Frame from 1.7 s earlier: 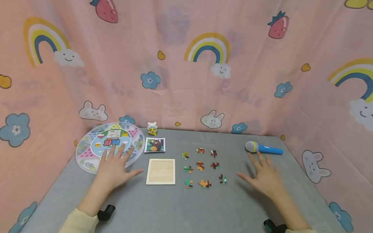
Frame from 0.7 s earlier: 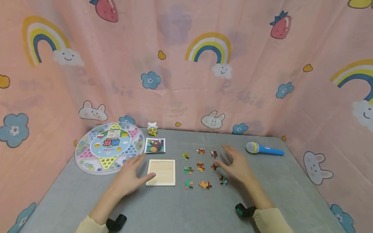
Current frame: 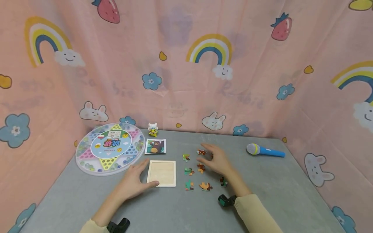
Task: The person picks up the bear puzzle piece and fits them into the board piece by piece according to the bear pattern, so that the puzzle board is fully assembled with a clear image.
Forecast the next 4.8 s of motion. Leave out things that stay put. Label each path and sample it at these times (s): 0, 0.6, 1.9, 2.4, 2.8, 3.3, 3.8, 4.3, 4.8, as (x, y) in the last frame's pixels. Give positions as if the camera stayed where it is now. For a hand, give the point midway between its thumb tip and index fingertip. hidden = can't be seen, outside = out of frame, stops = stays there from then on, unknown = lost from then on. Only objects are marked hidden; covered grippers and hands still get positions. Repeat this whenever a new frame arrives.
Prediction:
light green corner puzzle piece: (186, 157) (186, 157) (186, 157) (186, 157) (186, 157) (186, 155) (183, 151) (174, 151) (164, 156)
right hand: (204, 151) (194, 152) (193, 158) (193, 157) (193, 157) (194, 154) (190, 152) (182, 151) (172, 156)

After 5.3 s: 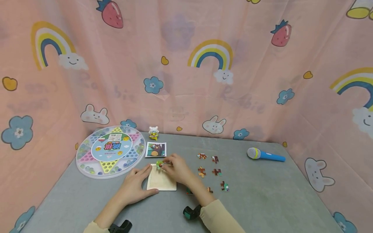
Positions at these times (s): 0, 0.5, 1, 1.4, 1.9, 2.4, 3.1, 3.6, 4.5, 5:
right hand: (168, 165) (166, 168) (165, 168) (164, 168) (164, 167) (164, 168) (164, 168) (167, 164) (200, 152) (210, 153)

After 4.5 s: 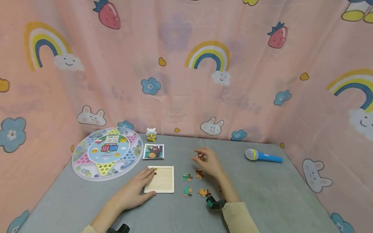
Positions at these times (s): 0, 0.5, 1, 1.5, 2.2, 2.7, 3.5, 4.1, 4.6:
brown and white bear face puzzle piece: (200, 157) (200, 157) (200, 158) (200, 157) (200, 157) (202, 154) (199, 149) (184, 155) (175, 158)
right hand: (198, 154) (208, 154) (206, 157) (206, 158) (207, 158) (208, 154) (205, 150) (191, 156) (182, 158)

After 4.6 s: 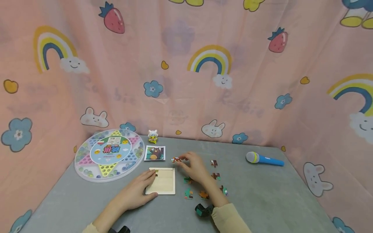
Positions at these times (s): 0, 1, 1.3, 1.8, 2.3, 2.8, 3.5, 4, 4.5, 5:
brown and white bear face puzzle piece: (176, 160) (162, 171) stops
right hand: (183, 160) (169, 170) (169, 171) (168, 172) (168, 172) (169, 170) (191, 158) (214, 155) (224, 157) (222, 162)

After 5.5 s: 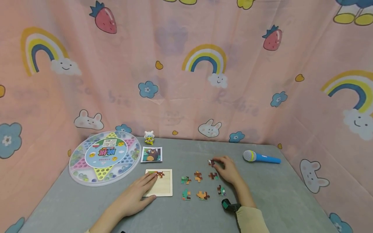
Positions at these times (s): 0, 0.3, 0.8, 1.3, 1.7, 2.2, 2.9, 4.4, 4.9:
dark brown and white corner puzzle piece: (212, 162) (212, 163) (211, 163) (211, 162) (212, 160) (208, 157) (188, 159) (167, 174) (167, 174)
right hand: (219, 161) (218, 161) (218, 161) (219, 161) (219, 159) (214, 157) (194, 159) (174, 172) (173, 173)

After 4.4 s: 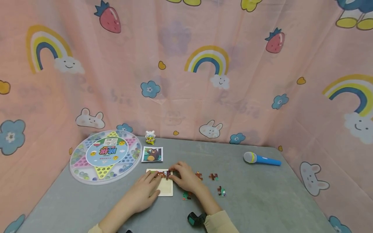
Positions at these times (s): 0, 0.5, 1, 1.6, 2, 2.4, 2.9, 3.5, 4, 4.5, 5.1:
right hand: (174, 173) (174, 173) (174, 174) (174, 173) (174, 173) (174, 173) (174, 173) (187, 161) (192, 171) (193, 176) (192, 180)

